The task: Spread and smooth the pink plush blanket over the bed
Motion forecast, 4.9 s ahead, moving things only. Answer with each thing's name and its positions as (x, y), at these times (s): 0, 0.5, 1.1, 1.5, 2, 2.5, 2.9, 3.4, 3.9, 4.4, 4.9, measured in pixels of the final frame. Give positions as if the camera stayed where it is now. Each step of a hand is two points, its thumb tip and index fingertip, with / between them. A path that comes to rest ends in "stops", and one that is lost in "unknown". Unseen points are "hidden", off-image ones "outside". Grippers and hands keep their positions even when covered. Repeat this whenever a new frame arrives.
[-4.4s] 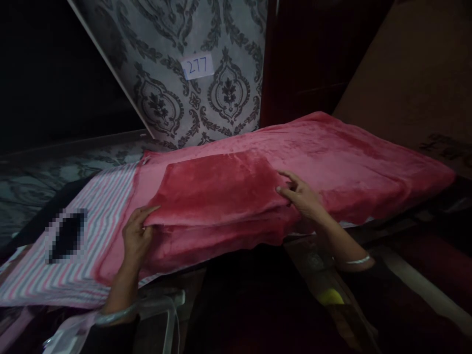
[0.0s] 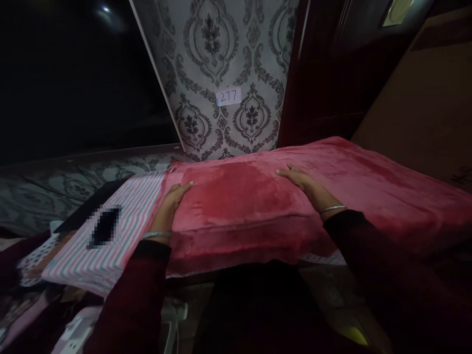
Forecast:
folded pink plush blanket: (236, 197) (236, 201) (239, 201) (241, 202) (240, 204) (238, 209) (237, 206) (236, 203) stops

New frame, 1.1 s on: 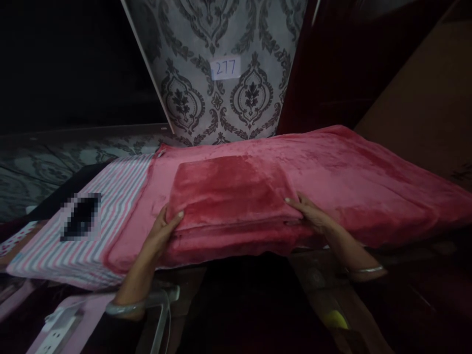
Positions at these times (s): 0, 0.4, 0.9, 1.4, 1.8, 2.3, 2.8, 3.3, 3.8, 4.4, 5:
left hand: (184, 211)/(179, 202) (180, 213)/(168, 207) (225, 172)/(220, 161) (198, 168)/(195, 167) (199, 165)/(193, 161) (222, 173)/(219, 164) (200, 168)/(194, 165) (228, 206)/(227, 189) (194, 231)/(198, 207) (174, 244)/(191, 220) (236, 180)/(232, 166)
right hand: (284, 199)/(280, 191) (291, 200)/(291, 191) (239, 164)/(241, 155) (252, 161)/(252, 161) (247, 161)/(248, 155) (236, 169)/(235, 161) (245, 163)/(247, 159) (244, 201)/(241, 186) (270, 222)/(263, 199) (297, 222)/(277, 203) (239, 180)/(236, 168)

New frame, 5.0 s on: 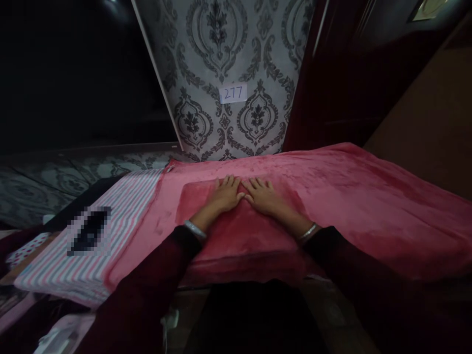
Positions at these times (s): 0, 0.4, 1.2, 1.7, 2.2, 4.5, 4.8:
folded pink plush blanket: (241, 216) (241, 217) (238, 213) (242, 215) (241, 218) (244, 223) (247, 224)
left hand: (242, 197)/(239, 182) (241, 194)/(236, 182) (201, 195)/(191, 187) (247, 239)/(241, 218) (198, 252)/(194, 232) unknown
right hand: (244, 197)/(243, 184) (245, 194)/(244, 183) (266, 190)/(267, 181) (249, 232)/(243, 216) (281, 235)/(277, 216) (281, 179)/(284, 179) (252, 182)/(250, 174)

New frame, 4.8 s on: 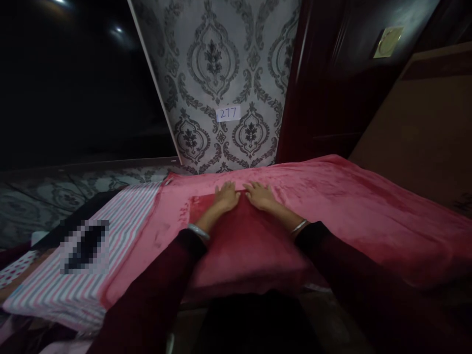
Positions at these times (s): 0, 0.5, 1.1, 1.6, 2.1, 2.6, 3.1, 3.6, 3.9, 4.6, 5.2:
left hand: (234, 195)/(231, 185) (242, 206)/(238, 196) (208, 208)/(203, 200) (267, 210)/(271, 200) (270, 205)/(273, 195) (275, 199)/(274, 189) (287, 201)/(288, 197) (279, 185)/(275, 182) (281, 183)/(281, 183) (252, 201)/(258, 195) (241, 207)/(241, 195)
right hand: (249, 194)/(246, 187) (246, 205)/(243, 196) (271, 202)/(271, 193) (251, 237)/(242, 221) (251, 241)/(244, 224) (262, 239)/(256, 225) (275, 245)/(269, 226) (279, 246)/(271, 226) (278, 243)/(271, 227) (249, 255)/(236, 237) (248, 251)/(236, 235)

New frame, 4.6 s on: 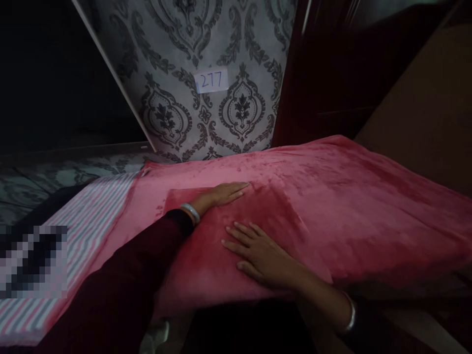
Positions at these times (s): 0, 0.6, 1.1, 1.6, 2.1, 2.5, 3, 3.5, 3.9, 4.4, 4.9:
folded pink plush blanket: (232, 236) (225, 239) (231, 242) (230, 244) (224, 246) (222, 240) (224, 244) (228, 240) (232, 233) (228, 240) (232, 237)
left hand: (242, 194)/(249, 186) (227, 205)/(228, 189) (213, 286)/(214, 259) (215, 290)/(215, 262) (203, 290)/(198, 262) (205, 292)/(197, 265) (198, 290)/(194, 264) (195, 236)/(201, 218) (213, 211)/(214, 195) (221, 213)/(225, 199) (220, 260)/(223, 231)
right hand: (236, 266)/(221, 244) (234, 263)/(221, 241) (205, 240)/(191, 228) (212, 203)/(208, 191) (177, 244)/(164, 232) (173, 207)/(170, 201) (174, 198)/(172, 189) (234, 202)/(230, 189) (233, 221)/(227, 206) (221, 249)/(211, 230) (241, 254)/(233, 231)

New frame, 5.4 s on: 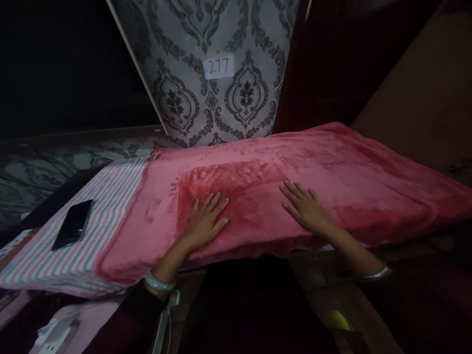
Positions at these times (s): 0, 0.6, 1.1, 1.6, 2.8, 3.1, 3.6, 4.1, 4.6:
left hand: (224, 218)/(227, 199) (240, 243)/(250, 221) (184, 254)/(193, 223) (218, 243)/(213, 221) (206, 245)/(203, 226) (205, 244)/(200, 223) (199, 243)/(200, 225) (242, 194)/(248, 182) (236, 171)/(236, 165)
right hand: (283, 203)/(279, 188) (253, 221)/(247, 206) (256, 221)/(249, 205) (218, 227)/(202, 216) (182, 192)/(177, 184) (182, 180)/(179, 174) (215, 222)/(204, 206) (225, 241)/(211, 220) (224, 237)/(211, 216)

